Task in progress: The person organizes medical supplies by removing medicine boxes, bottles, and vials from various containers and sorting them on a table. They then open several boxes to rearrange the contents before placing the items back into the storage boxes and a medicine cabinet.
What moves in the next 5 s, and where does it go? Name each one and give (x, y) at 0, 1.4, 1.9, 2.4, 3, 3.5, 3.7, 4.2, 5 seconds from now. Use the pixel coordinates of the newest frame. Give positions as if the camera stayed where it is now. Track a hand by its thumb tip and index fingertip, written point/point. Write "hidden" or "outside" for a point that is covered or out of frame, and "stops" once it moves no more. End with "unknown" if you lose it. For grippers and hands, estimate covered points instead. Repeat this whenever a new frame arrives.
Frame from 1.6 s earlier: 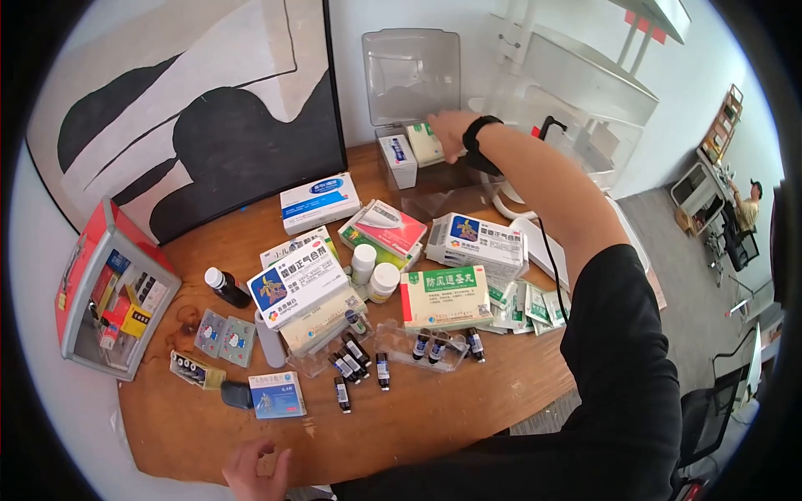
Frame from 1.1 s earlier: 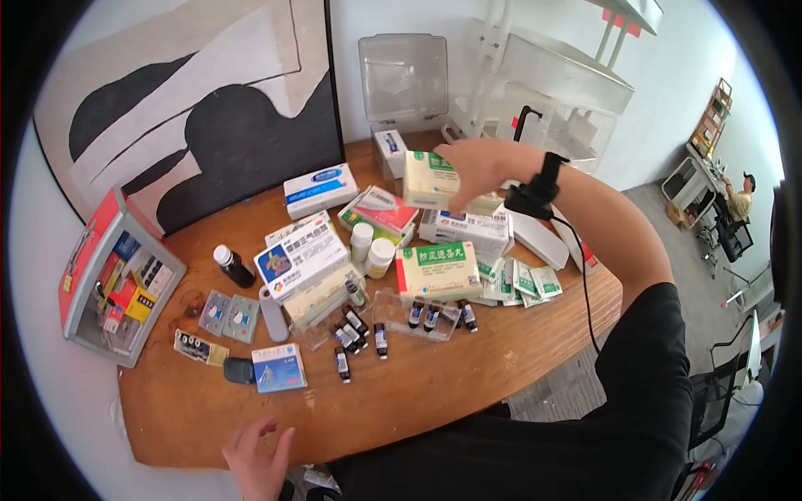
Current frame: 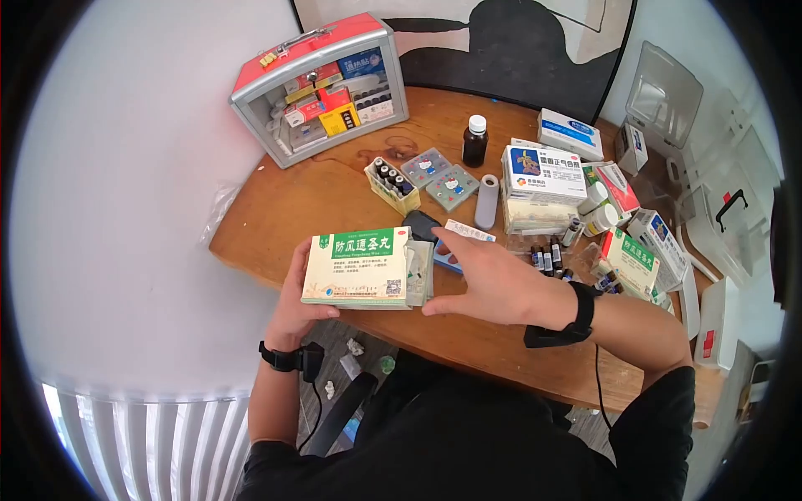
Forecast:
cream and green medicine box: (357, 268) (353, 233) stops
bunch of green and white sachets: (420, 272) (423, 252) stops
white box with dark blue stripes: (632, 148) (632, 148) (632, 148) (628, 141) (627, 144) (663, 130) (609, 235) (463, 211) (471, 200)
left hand: (343, 314)/(322, 237) (328, 264)/(319, 204) (376, 276)/(372, 236) (424, 280)/(426, 245) (422, 283)/(427, 253) (420, 296)/(419, 266) (457, 313)/(459, 264) (461, 233)/(439, 194) (472, 349)/(448, 350)
right hand: (430, 306)/(443, 228) (505, 315)/(509, 297) (655, 151)/(661, 155) (622, 160)/(632, 144) (618, 153)/(632, 128) (668, 146)/(674, 118) (639, 264)/(635, 192) (543, 384)/(559, 343) (565, 384)/(575, 386)

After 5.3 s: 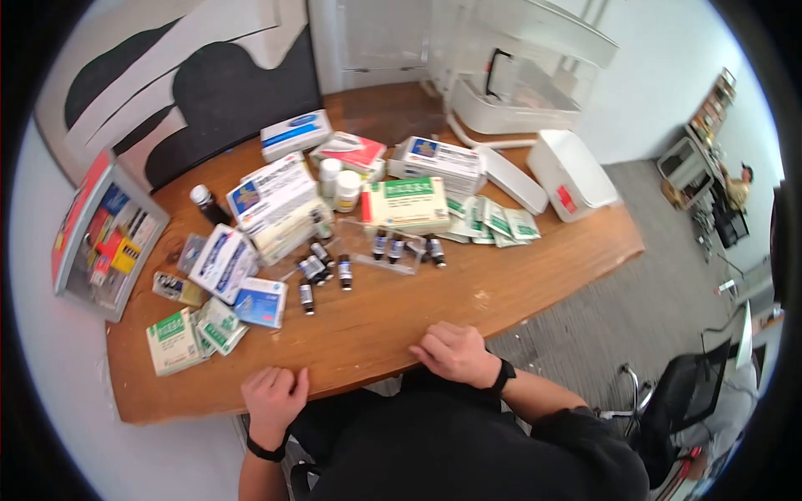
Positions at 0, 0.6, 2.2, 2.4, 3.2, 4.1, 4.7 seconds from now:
left hand: (302, 372)/(288, 392) (300, 368)/(288, 386) (301, 369)/(288, 384) (301, 368)/(287, 384) (301, 368)/(288, 386) (300, 368)/(288, 384) (275, 370)/(262, 380)
right hand: (412, 347)/(434, 350) (674, 469)/(672, 490) (657, 407)/(656, 425) (657, 404)/(656, 422) (691, 460)/(703, 445) (677, 395)/(676, 391) (515, 340)/(517, 346)

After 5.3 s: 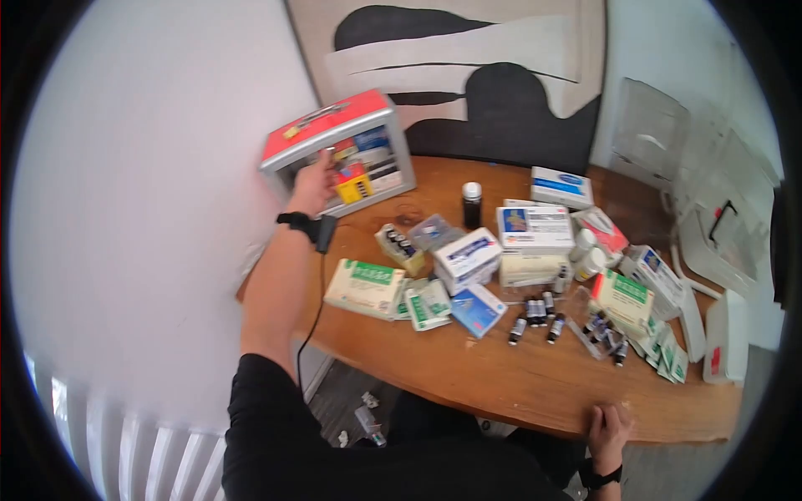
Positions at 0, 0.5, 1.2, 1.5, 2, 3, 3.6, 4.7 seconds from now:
bunch of slim red and yellow ointment boxes: (342, 150) (342, 150) (334, 149) (336, 154) (346, 148) (464, 187) (461, 192) (461, 192)
red and yellow carton: (353, 183) (353, 183) (353, 183) (353, 183) (353, 183) (353, 183) (355, 183) (509, 171)
left hand: (325, 150)/(336, 164) (338, 168)/(342, 179) (331, 185)/(323, 163) (331, 180)/(325, 165) (332, 161)/(328, 140) (455, 192)/(447, 174) (345, 196)/(343, 165) (497, 178)/(501, 145)

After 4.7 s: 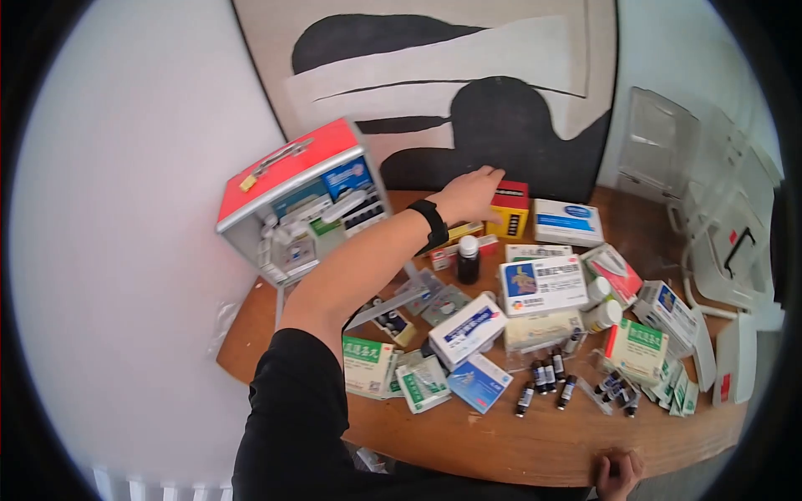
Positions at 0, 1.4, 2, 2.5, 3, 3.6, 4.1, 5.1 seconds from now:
white oblong case: (343, 207) (432, 220) (426, 229) stops
white bottle with yellowish label: hidden (295, 234) (295, 234) (295, 234) (309, 233) (327, 229) (333, 227) (449, 222)
left hand: (495, 220)/(498, 178) (418, 231)/(419, 211) (341, 224)/(336, 201) (284, 242)/(286, 219) (301, 233)/(307, 218) (311, 226)/(321, 213) (326, 236)/(334, 218) (441, 223)/(435, 210)

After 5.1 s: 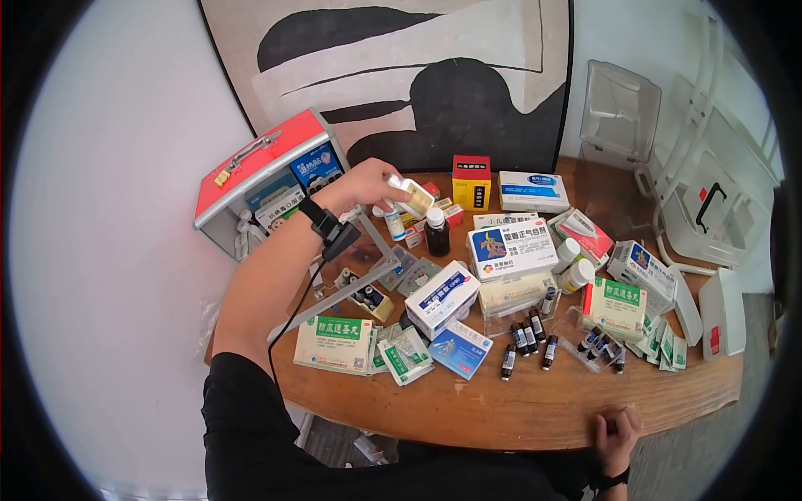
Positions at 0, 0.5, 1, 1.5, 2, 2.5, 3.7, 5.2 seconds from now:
white bottle with yellowish label: (415, 197) (425, 198) (456, 212) (461, 218) stops
small white spray bottle with blue label: (393, 222) (398, 229) (389, 236) (379, 244) stops
slim white bottle and dark bottle pair: (247, 228) (247, 228) (247, 228) hidden hidden hidden (420, 172) (420, 165)
left hand: (407, 198)/(402, 188) (424, 207)/(417, 196) (448, 216)/(441, 199) (256, 217)/(252, 217) (251, 212)/(251, 212) (244, 208)/(241, 202) (420, 158)/(431, 150) (265, 231)/(254, 221)
right hand: (599, 419)/(608, 425) (600, 419)/(608, 426) (602, 416)/(609, 424) (602, 412)/(606, 411) (603, 411)/(606, 409) (603, 417)/(611, 426) stops

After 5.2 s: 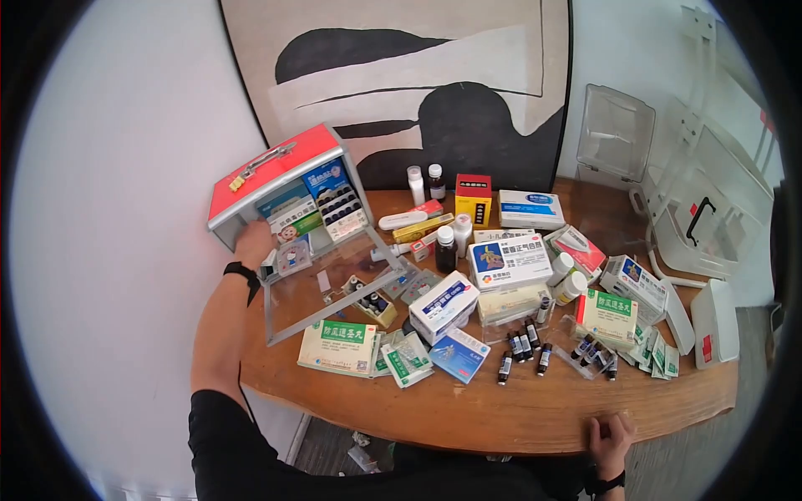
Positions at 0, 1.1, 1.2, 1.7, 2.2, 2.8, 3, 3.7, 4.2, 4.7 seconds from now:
small white carton and clear swab case: (267, 259) (428, 220) stops
clear pill case bundled with small medicine packs: (293, 256) (293, 256) (293, 258) (294, 251) (297, 231) (396, 185) (397, 196) (393, 205) stops
white and green oral liquid box: (296, 222) (296, 222) (296, 222) (296, 222) (296, 222) (296, 222) (296, 222) (296, 222) (301, 222) (305, 248)
left hand: (274, 238)/(263, 227) (292, 238)/(283, 226) (292, 250)/(279, 232) (300, 261)/(295, 237) (307, 251)/(301, 221) (403, 162)/(390, 170) (402, 166)/(392, 176) (337, 230)/(331, 220) (289, 231)/(276, 195) (290, 263)/(284, 229)

